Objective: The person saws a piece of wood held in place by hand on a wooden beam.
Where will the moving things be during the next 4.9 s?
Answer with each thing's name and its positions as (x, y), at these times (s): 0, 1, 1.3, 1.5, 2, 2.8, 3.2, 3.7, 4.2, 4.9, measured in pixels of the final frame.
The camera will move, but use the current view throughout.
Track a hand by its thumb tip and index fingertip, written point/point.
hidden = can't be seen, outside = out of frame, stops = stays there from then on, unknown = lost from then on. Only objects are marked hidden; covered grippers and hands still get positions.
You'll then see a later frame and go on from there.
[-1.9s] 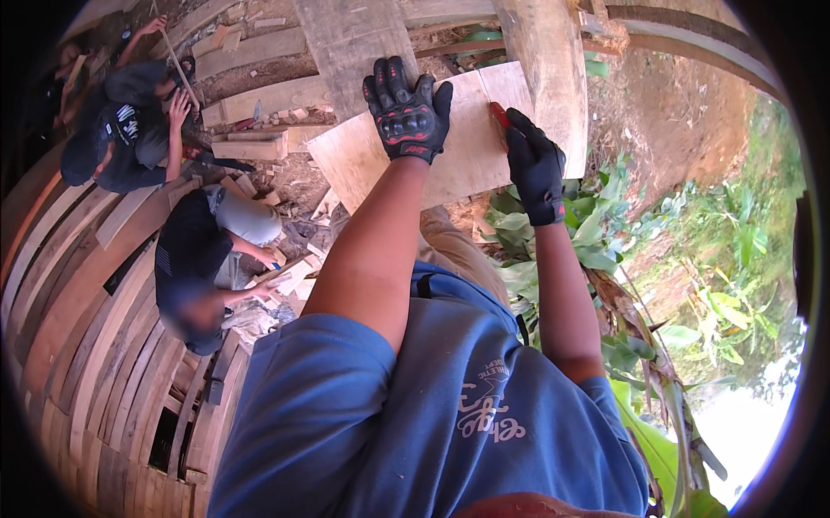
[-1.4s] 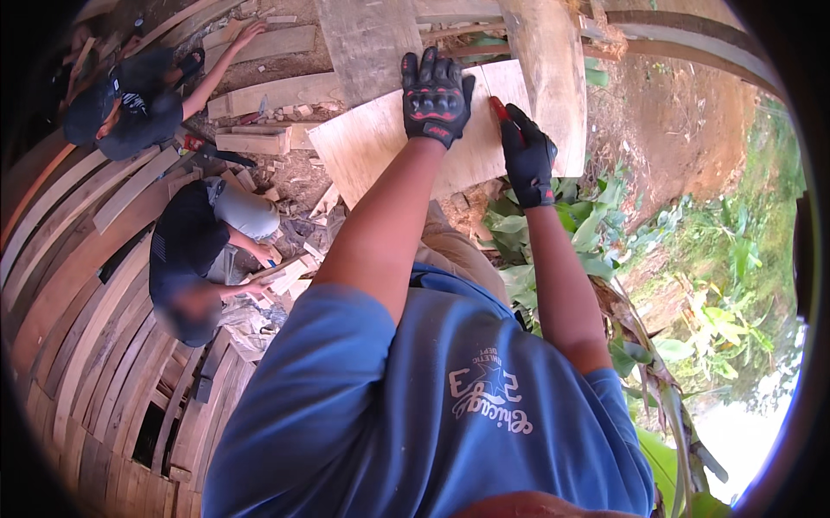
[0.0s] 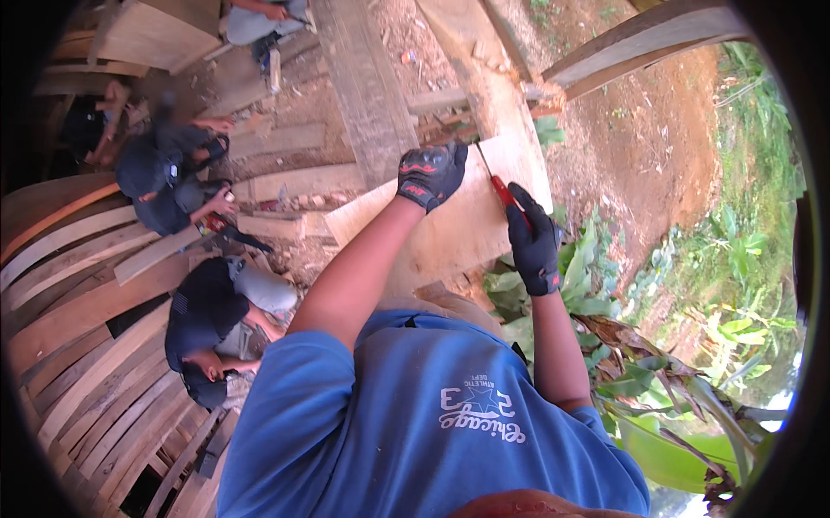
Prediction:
light plywood board: (447, 218) (434, 249) (436, 258) (495, 167) (501, 99) (535, 137) (524, 135) (557, 138) (480, 95) (466, 102)
hand saw with red handle: (495, 183) (513, 218) (535, 214) (598, 230) (569, 265) (555, 278) (548, 264) (543, 238) (547, 256) (486, 261)
left hand: (463, 149)/(448, 159) (466, 159)/(439, 169) (494, 175)/(481, 142) (507, 333)/(517, 322) (523, 280)/(530, 245) (517, 287)/(505, 255) (517, 290)/(511, 256) (527, 297)/(524, 265) (506, 272)/(505, 224) (445, 275)/(457, 229)
right hand: (512, 208)/(513, 193) (521, 241)/(527, 217) (548, 249)/(549, 224) (627, 242)/(622, 211) (604, 262)/(598, 245) (586, 273)/(582, 262) (582, 256)/(570, 236) (587, 249)/(576, 228) (588, 256)/(577, 224) (636, 212)/(611, 200)

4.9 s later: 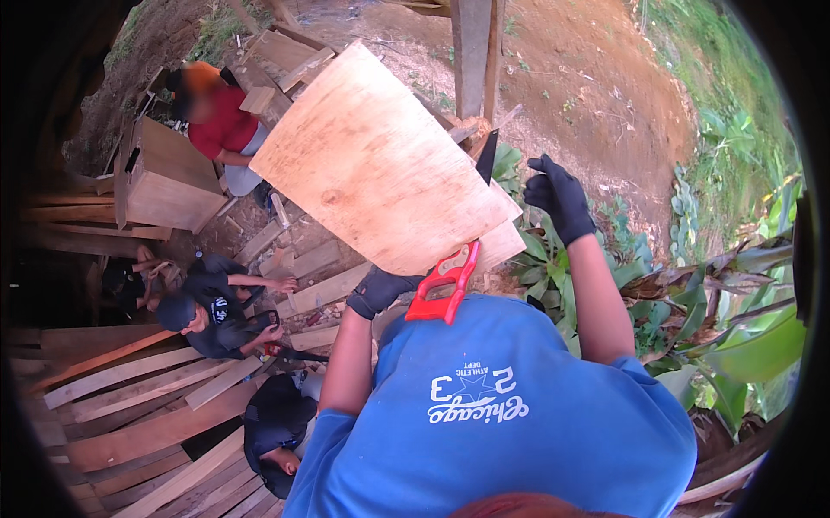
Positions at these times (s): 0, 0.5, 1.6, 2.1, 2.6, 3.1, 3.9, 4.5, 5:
light plywood board: (383, 166) (368, 221) (395, 279) (359, 249) (382, 272) (421, 288) (423, 260) stops
hand saw with red handle: (456, 263) (465, 221) (410, 215) (540, 188) (524, 223) (513, 232) (514, 283) (527, 279) (534, 259)
left hand: (428, 285)/(426, 252) (408, 300)/(402, 287) (408, 251)/(393, 236) (348, 207)/(336, 207) (373, 233)/(356, 238) (417, 251)/(401, 249) (408, 223)/(400, 216) (421, 239)/(394, 226) (413, 232)/(387, 226)
right hand: (545, 158)/(529, 166) (467, 175)/(462, 187) (413, 230)/(409, 224) (540, 133)/(527, 146) (526, 188)/(505, 186) (513, 214)/(493, 217) (523, 294)/(521, 282) (545, 303)/(553, 301) (570, 282)/(583, 285)

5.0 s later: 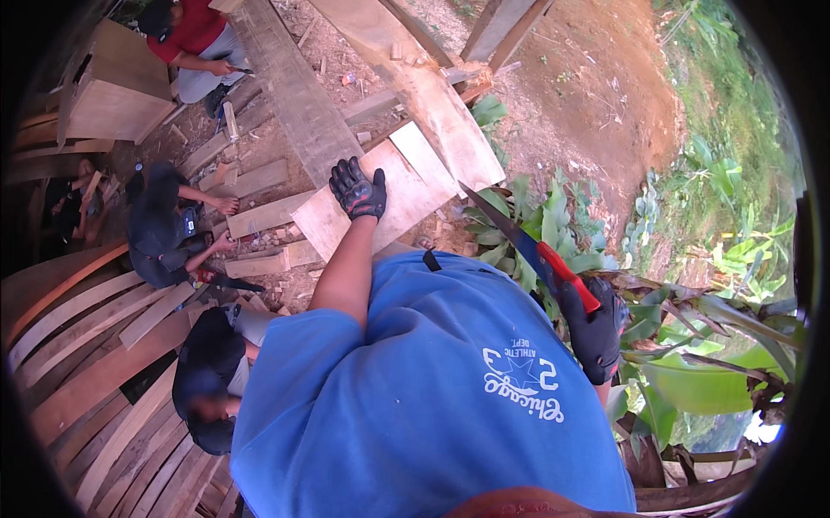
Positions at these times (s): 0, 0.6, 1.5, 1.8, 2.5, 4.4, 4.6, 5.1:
light plywood board: (383, 197) (373, 199) (353, 197) (354, 204) (354, 200) (346, 206) stops
hand saw with red handle: (529, 249) (483, 230) (447, 222) (439, 229) (449, 249) (423, 200) (417, 196) (412, 186)
left hand: (378, 171)/(349, 158) (347, 184)/(327, 180) (328, 185)/(296, 173) (374, 162)/(342, 152) stops
right hand: (564, 288)/(573, 292) (524, 275)/(532, 279) (490, 276)/(501, 271) (472, 295)/(481, 252) (461, 301)/(471, 257) (451, 222)/(451, 200) (442, 218)/(440, 199) (435, 206)/(433, 190)

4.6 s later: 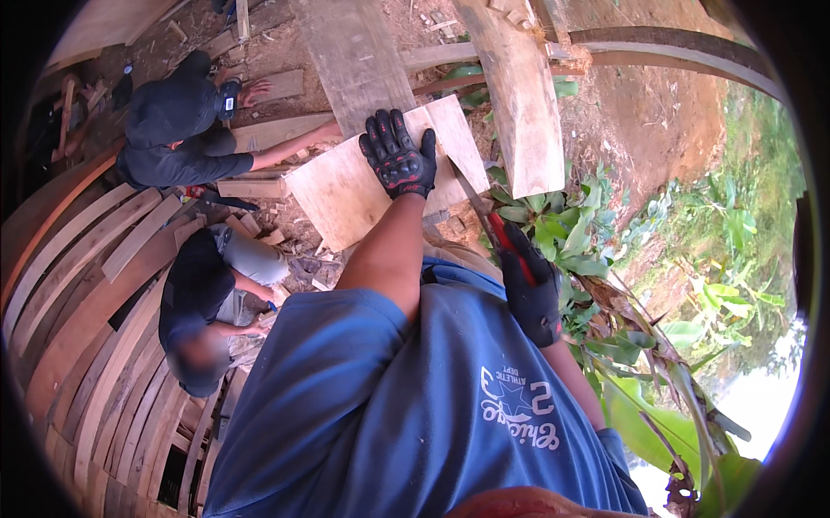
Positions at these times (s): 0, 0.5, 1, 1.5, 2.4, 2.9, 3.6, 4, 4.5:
light plywood board: (383, 171) (381, 171) (383, 172) (376, 174) (369, 175) (362, 180) stops
hand saw with red handle: (485, 215) (481, 194) (471, 197) (462, 208) (450, 185) (452, 178) (453, 172) (467, 214) (464, 207)
left hand: (431, 131)/(395, 108) (430, 130)/(393, 109) (434, 132)/(397, 107) (422, 137)/(382, 116) (428, 150)/(401, 125) stops
right hand: (508, 257)/(510, 229) (501, 233)/(503, 209) (482, 235)/(486, 206) (474, 241)/(480, 214) (461, 211)/(465, 186) (470, 180)/(469, 168) (471, 172)/(470, 157) (494, 261)/(497, 237) (480, 237)/(483, 217)

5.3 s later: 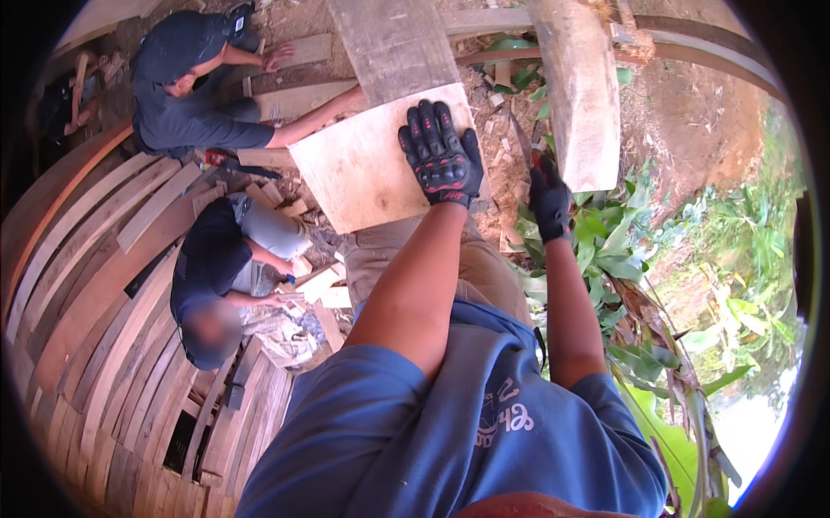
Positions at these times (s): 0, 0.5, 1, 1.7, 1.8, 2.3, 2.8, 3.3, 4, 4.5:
light plywood board: (383, 158) (385, 154) (364, 119) (417, 118) (415, 120) (413, 125) (397, 136) (415, 137) (409, 134) (408, 140)
hand saw with red handle: (529, 149) hidden hidden (552, 280) (559, 283) (597, 332) (531, 225) (524, 232) (529, 188) (505, 170)
left hand: (470, 134)/(439, 102) (473, 128)/(442, 98) (335, 150)/(342, 142) (371, 148)/(334, 148) (351, 139)/(312, 149) (451, 65)/(416, 36) (446, 71)/(417, 44) (446, 74)/(418, 47) (443, 73)/(421, 46) (447, 75)/(426, 47)
right hand: (537, 170)/(540, 160) (550, 280)/(553, 273) (547, 294)/(549, 294) (563, 297)/(570, 286) (569, 308)/(579, 295) (582, 392)/(605, 364) (537, 308)/(556, 266) (524, 347)/(546, 297) (543, 312)/(569, 253) (524, 270)/(542, 200)

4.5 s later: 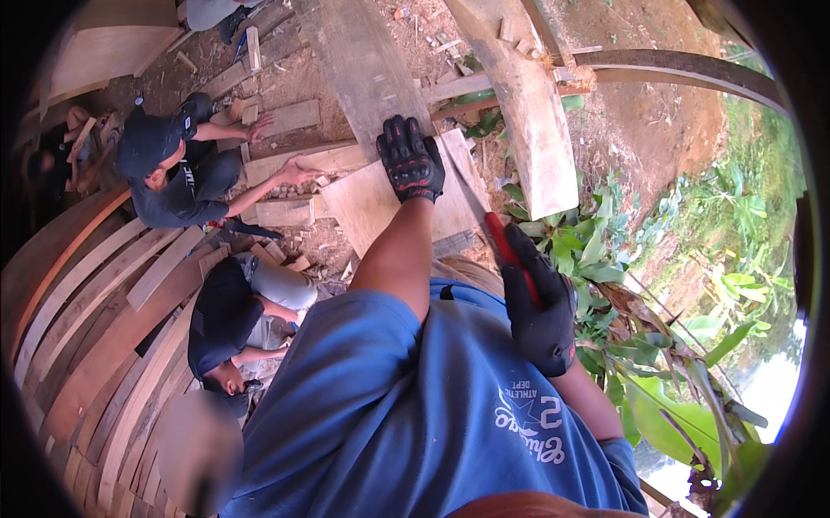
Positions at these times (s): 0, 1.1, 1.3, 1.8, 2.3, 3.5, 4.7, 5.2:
hand saw with red handle: (482, 214) (517, 230) (513, 230) (494, 233) (497, 241) (503, 240) (508, 244) (481, 240)
left hand: (429, 140)/(410, 119) (426, 138)/(407, 118) (425, 139)/(406, 118) (427, 136)/(409, 117) (431, 137)/(413, 122) (428, 139)/(416, 128) (428, 143)/(398, 133) (420, 128)/(395, 129)
right hand: (505, 275)/(509, 229) (549, 287)/(555, 255) (534, 297)/(549, 254) (515, 300)/(529, 263) (512, 304)/(525, 269) (529, 293)/(537, 260) (531, 294)/(540, 263) (513, 294)/(521, 256)

